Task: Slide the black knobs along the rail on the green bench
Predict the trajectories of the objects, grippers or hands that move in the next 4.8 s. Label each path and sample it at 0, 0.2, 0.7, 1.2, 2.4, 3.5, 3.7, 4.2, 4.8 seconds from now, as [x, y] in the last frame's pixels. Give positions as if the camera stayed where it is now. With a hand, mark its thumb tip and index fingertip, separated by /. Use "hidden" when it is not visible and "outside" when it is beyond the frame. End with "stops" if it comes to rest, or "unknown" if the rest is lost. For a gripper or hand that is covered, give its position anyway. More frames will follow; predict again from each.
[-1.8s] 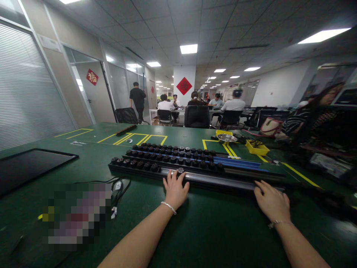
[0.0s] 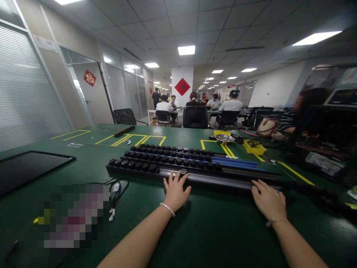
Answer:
black round knob: [184, 172] [184, 172] [185, 173] [186, 173] [189, 174] [191, 175] [192, 174] [193, 175] [196, 175]
right hand: [253, 186]/[252, 181] [254, 186]/[252, 182] [253, 186]/[252, 181] [253, 186]/[251, 182] [249, 185]/[248, 181] [230, 189]/[229, 181] [230, 189]/[229, 181] [225, 191]/[221, 182] [202, 192]/[198, 180]

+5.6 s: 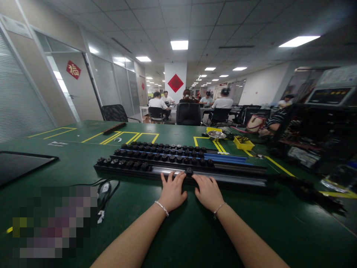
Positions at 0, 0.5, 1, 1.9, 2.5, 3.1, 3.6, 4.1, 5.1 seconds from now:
black round knob: [189, 172] [193, 172] [194, 173] [197, 173] [199, 173] [201, 173] [203, 173] [205, 174] [208, 174]
right hand: [197, 187]/[192, 177] [200, 186]/[195, 177] [201, 185]/[197, 177] [203, 185]/[199, 178] [205, 184]/[201, 179] [206, 183]/[203, 179] [209, 183]/[206, 181] [211, 183]/[208, 182] [215, 183]/[211, 181]

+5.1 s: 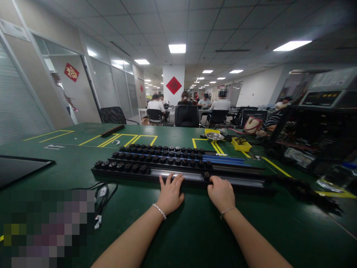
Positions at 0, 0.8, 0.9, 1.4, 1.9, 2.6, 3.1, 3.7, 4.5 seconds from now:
black round knob: [206, 176] [208, 176] [209, 176] [210, 177] [211, 177] [213, 177] [215, 177] stops
right hand: [213, 185]/[210, 183] [215, 184]/[212, 183] [215, 184]/[213, 184] [217, 183]/[214, 184] [218, 183]/[216, 184] [219, 182]/[217, 185] [221, 182]/[219, 185] [223, 182]/[220, 185] [225, 182]/[223, 186]

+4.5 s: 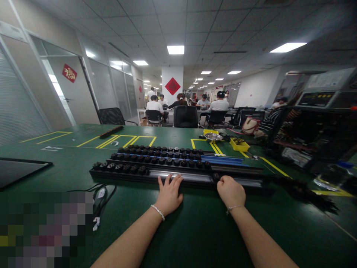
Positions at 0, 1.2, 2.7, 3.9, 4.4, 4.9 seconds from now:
black round knob: [216, 177] [219, 178] [227, 178] [231, 178] [232, 179] [234, 179]
right hand: [223, 182]/[221, 186] [216, 178]/[222, 179] [224, 178]/[229, 179] [227, 178]/[232, 180] [229, 178]/[234, 180] [230, 178]/[235, 179]

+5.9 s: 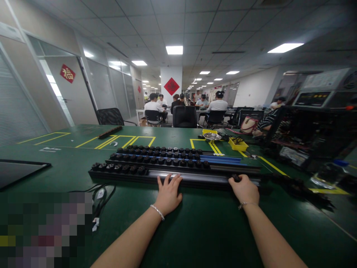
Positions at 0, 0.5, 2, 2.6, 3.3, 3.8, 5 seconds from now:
black round knob: [236, 178] [238, 179] [245, 179] [248, 179] [250, 180] [252, 180] [256, 180]
right hand: [232, 177]/[237, 179] [233, 178]/[238, 180] [240, 178]/[246, 180] [242, 178]/[249, 181] [245, 179]/[251, 180] [248, 179]/[254, 180] [252, 179]/[257, 180]

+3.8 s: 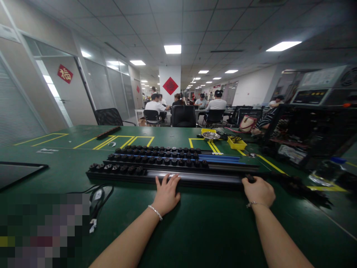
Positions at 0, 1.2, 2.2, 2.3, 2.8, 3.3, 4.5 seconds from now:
black round knob: [250, 179] [254, 179] [258, 180] [258, 180] [259, 179] [261, 179] [268, 180]
right hand: [246, 177]/[252, 179] [250, 178]/[255, 179] [253, 178]/[258, 180] [253, 178]/[258, 180] [253, 178]/[260, 179] [255, 178]/[262, 180] [261, 179]/[269, 180]

